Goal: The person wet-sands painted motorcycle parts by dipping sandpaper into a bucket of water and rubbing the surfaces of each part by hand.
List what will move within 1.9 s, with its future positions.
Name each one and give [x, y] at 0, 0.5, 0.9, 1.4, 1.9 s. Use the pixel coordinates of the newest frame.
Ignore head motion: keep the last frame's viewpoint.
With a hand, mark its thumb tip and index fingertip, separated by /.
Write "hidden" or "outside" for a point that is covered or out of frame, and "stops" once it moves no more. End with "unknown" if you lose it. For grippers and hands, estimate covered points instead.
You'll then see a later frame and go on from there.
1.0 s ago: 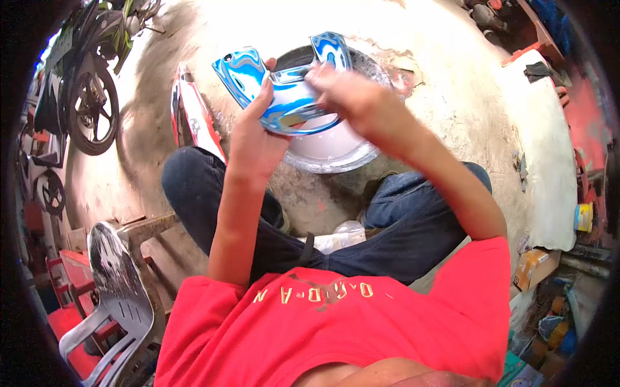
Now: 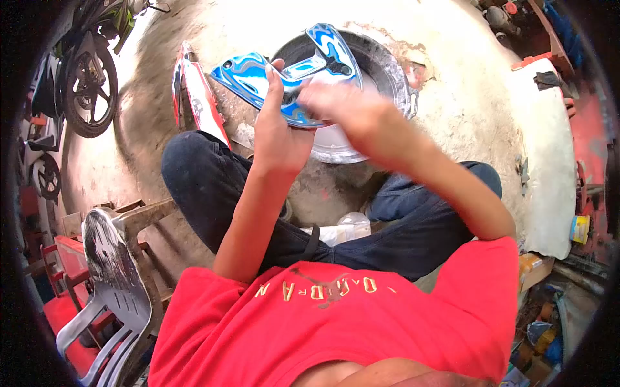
blue and white swirl-painted motorcycle panel: [293, 83] [295, 85] [296, 84] [299, 84] [306, 85]
small dark piece of sandpaper: [299, 93] [301, 93] [303, 93] [326, 68] [344, 49]
right hand: [337, 108]/[314, 88] [339, 106]/[315, 88] [339, 110]/[311, 91] [344, 104]/[317, 88] [368, 67]/[350, 50]

